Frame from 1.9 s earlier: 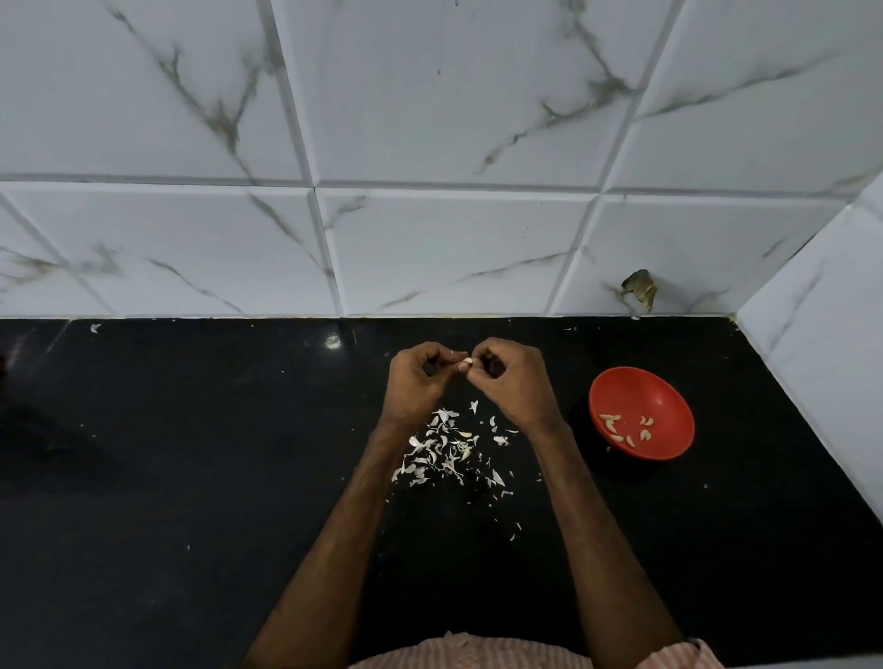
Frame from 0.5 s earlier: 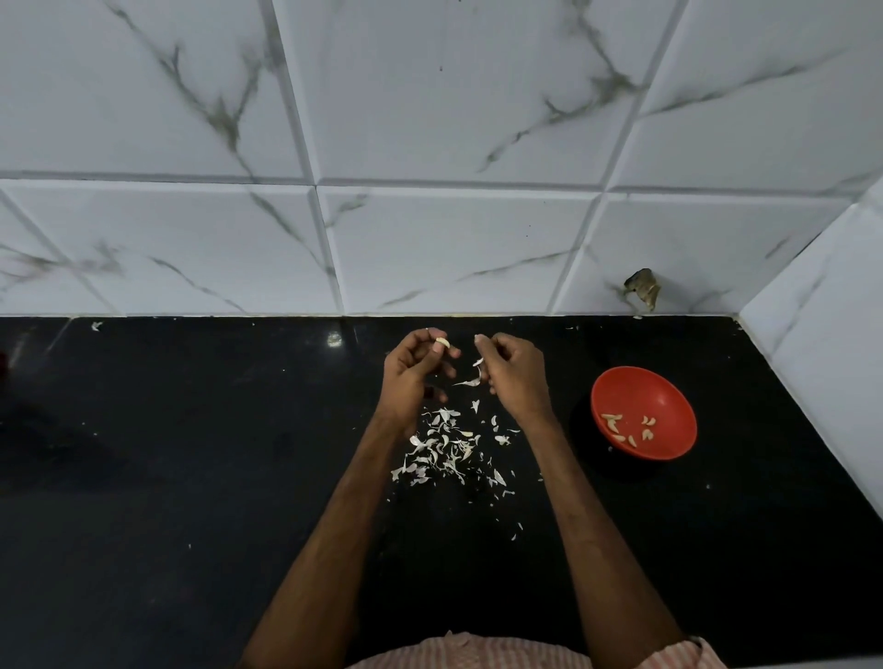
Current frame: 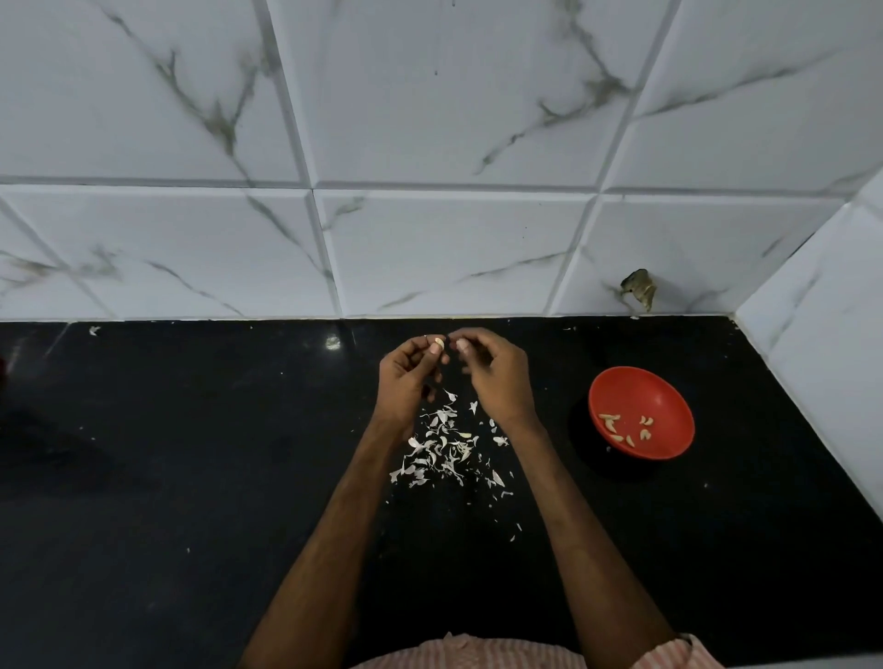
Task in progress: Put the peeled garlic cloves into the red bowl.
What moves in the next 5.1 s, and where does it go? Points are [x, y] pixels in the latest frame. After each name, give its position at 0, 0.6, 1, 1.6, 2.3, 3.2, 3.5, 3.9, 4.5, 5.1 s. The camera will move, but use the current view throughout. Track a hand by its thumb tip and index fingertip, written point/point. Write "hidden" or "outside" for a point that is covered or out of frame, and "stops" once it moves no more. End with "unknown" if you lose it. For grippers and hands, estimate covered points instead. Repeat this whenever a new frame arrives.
small garlic clove: [439, 342] [497, 354] [565, 370] [609, 449] stops
small garlic clove: hidden hidden hidden hidden hidden hidden [445, 414] [451, 398] [461, 402] [460, 404]
left hand: [437, 349]/[443, 345] [493, 357]/[502, 369] [560, 379]/[567, 367] [540, 424]/[544, 416] [421, 437]/[427, 470] [433, 425]/[431, 437] [442, 417]/[445, 431] [449, 402]/[447, 408] [453, 406]/[457, 419] [452, 408]/[463, 425]
right hand: [461, 344]/[452, 338] [515, 360]/[516, 347] [612, 345]/[560, 325] [661, 393]/[635, 401] [465, 438]/[468, 431] [467, 442]/[462, 439] [456, 425]/[445, 423] [458, 406]/[454, 403] [463, 404]/[469, 413] [471, 400]/[463, 406]

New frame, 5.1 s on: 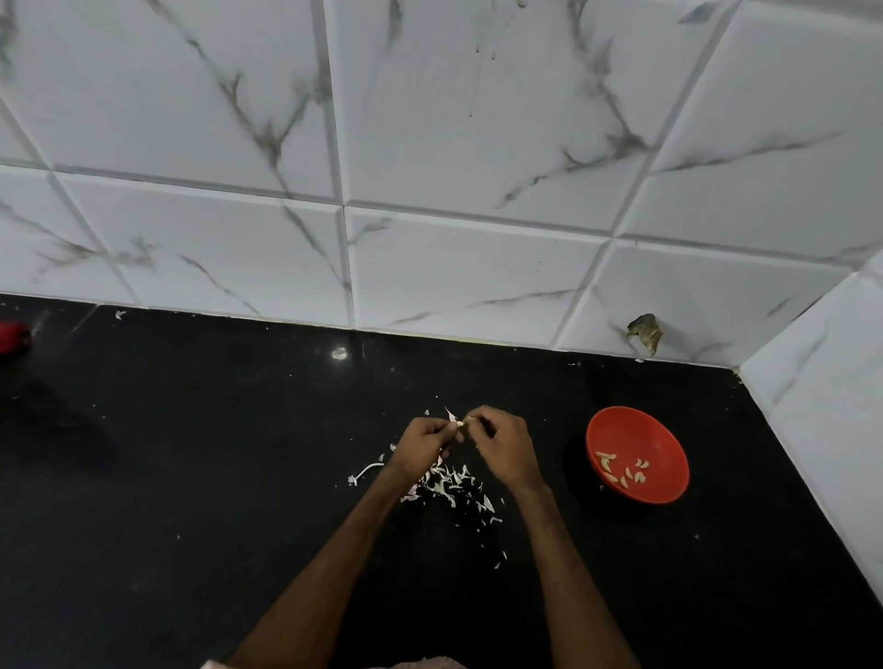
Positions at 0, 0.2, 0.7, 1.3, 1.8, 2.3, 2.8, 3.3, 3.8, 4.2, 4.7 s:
small garlic clove: [459, 423] [456, 420] [460, 417] [455, 399] [450, 398] [456, 400] [455, 402] [459, 407] [458, 405] [454, 413] [448, 411]
left hand: [451, 427]/[460, 445] [449, 424]/[457, 442] [452, 421]/[462, 439] [447, 402]/[456, 422] [443, 402]/[451, 419] [450, 407]/[456, 425] [447, 408]/[452, 426] [444, 406]/[450, 422] [456, 420]/[445, 400] [457, 420]/[450, 415] [444, 405]/[449, 410]
right hand: [470, 421]/[462, 426] [467, 414]/[462, 417] [467, 410]/[460, 417] [464, 413]/[458, 418] [459, 403]/[451, 388] [455, 399]/[448, 397] [460, 402]/[454, 394] [463, 410]/[455, 400] [461, 407]/[459, 393] [457, 416]/[456, 397] [452, 417]/[447, 402]

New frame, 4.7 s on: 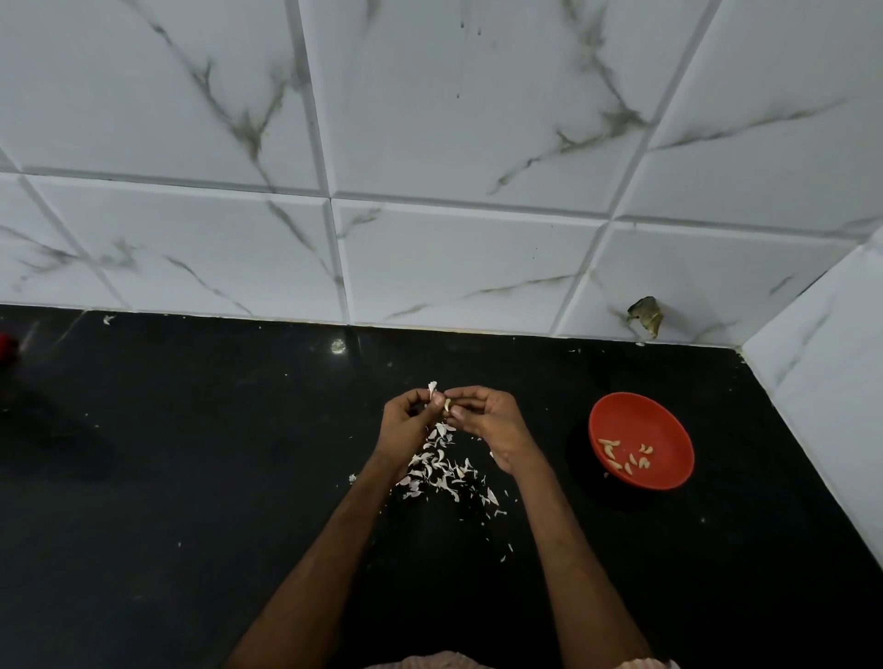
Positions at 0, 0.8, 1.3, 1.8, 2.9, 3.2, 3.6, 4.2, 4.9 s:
small garlic clove: [447, 406] [536, 407] hidden hidden hidden hidden hidden hidden hidden
small garlic clove: hidden hidden hidden hidden [447, 440] [446, 445] [451, 445] [452, 436] [456, 423]
left hand: [443, 400]/[448, 405] [484, 419]/[486, 426] [518, 435]/[524, 465] [418, 468]/[425, 442] [436, 451]/[437, 457] [447, 453]/[454, 467] [455, 453]/[455, 474] [454, 443]/[450, 462] [449, 425]/[457, 444]
right hand: [452, 412]/[446, 397] [570, 392]/[537, 389] [652, 436]/[648, 431] [450, 484]/[444, 449] [451, 445]/[452, 438] [448, 450]/[450, 449] [461, 446]/[451, 447] [465, 442]/[455, 445] [460, 422]/[458, 422]

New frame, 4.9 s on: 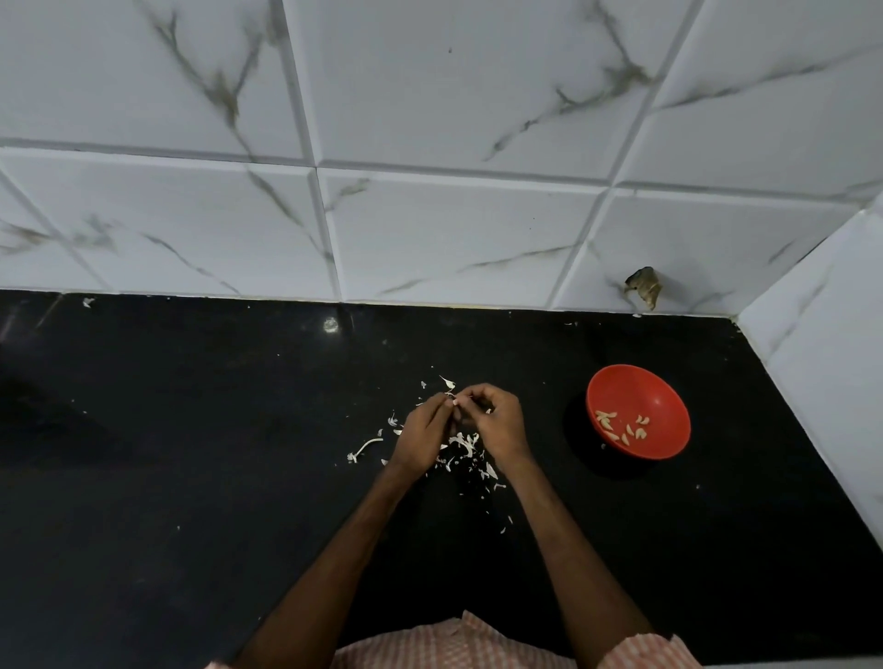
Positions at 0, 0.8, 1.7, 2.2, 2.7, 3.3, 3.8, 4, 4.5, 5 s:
small garlic clove: [454, 400] [450, 396] [442, 397] [445, 387] [444, 383] [447, 383] [437, 383] [440, 382] [439, 383] [437, 400]
left hand: [448, 402]/[455, 421] [450, 399]/[452, 399] [437, 393]/[440, 413] [436, 385]/[439, 406] [433, 385]/[449, 384] [443, 387]/[446, 388] [435, 387]/[442, 388] [438, 390]/[447, 387] [437, 394]/[445, 392] [422, 383]/[429, 377]
right hand: [459, 399]/[457, 399] [458, 395]/[455, 396] [448, 396]/[450, 401] [448, 392]/[455, 400] [454, 390]/[455, 383] [450, 385]/[457, 390] [439, 392]/[447, 396] [444, 390]/[450, 393] [444, 389]/[445, 390] [441, 406]/[444, 405]

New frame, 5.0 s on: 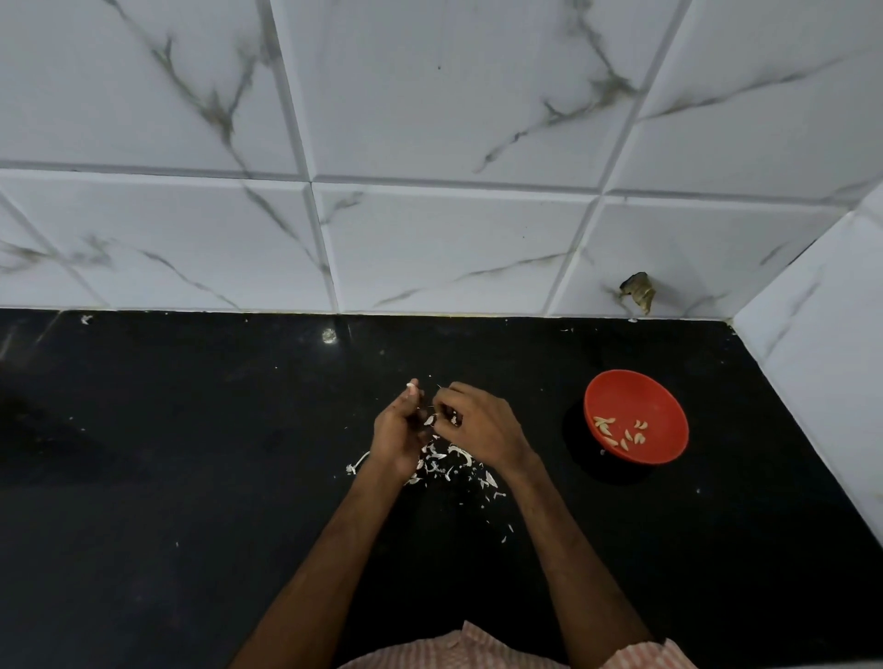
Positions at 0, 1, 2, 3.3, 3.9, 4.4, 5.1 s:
small garlic clove: [435, 410] [439, 389] [442, 384] [447, 380] [463, 408] [524, 514] [583, 477]
left hand: [419, 392]/[426, 387] [443, 396]/[436, 395] [434, 389]/[435, 382] [423, 389]/[432, 383] [415, 402]/[411, 398] [461, 404]/[457, 401] [541, 485]/[539, 489]
right hand: [439, 415]/[441, 414] [446, 390]/[442, 390] [442, 385]/[445, 386] [452, 381]/[449, 384] [471, 412]/[462, 393] [544, 401]/[524, 403] [556, 541]/[564, 507]

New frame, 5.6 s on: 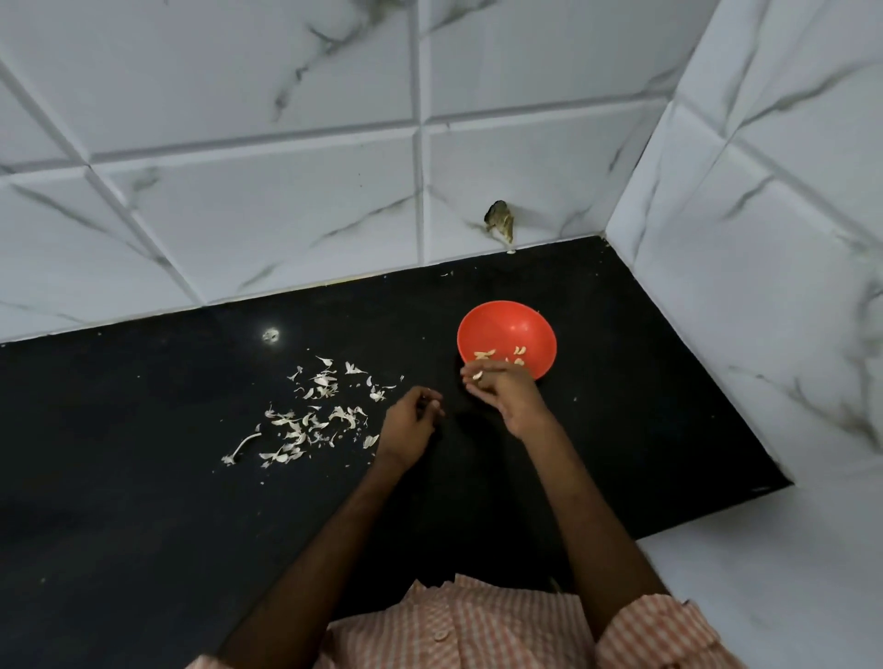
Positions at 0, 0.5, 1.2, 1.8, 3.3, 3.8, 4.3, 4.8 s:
small garlic clove: [484, 383] [484, 383] [428, 401] hidden hidden hidden hidden hidden
small garlic clove: [477, 375] [503, 354] hidden hidden hidden hidden hidden hidden
left hand: [433, 405]/[439, 401] [464, 392]/[468, 384] [348, 435]/[357, 394] [288, 421]/[291, 414] [253, 441]/[251, 433] [305, 422]/[303, 432] [305, 427]/[306, 434] [297, 421]/[303, 435]
right hand: [480, 390]/[465, 373] [498, 352]/[495, 350] [429, 397]/[431, 384] [371, 446]/[348, 427] [308, 437]/[304, 429] [319, 426]/[319, 423] [317, 427]/[315, 428] [306, 419]/[301, 418]

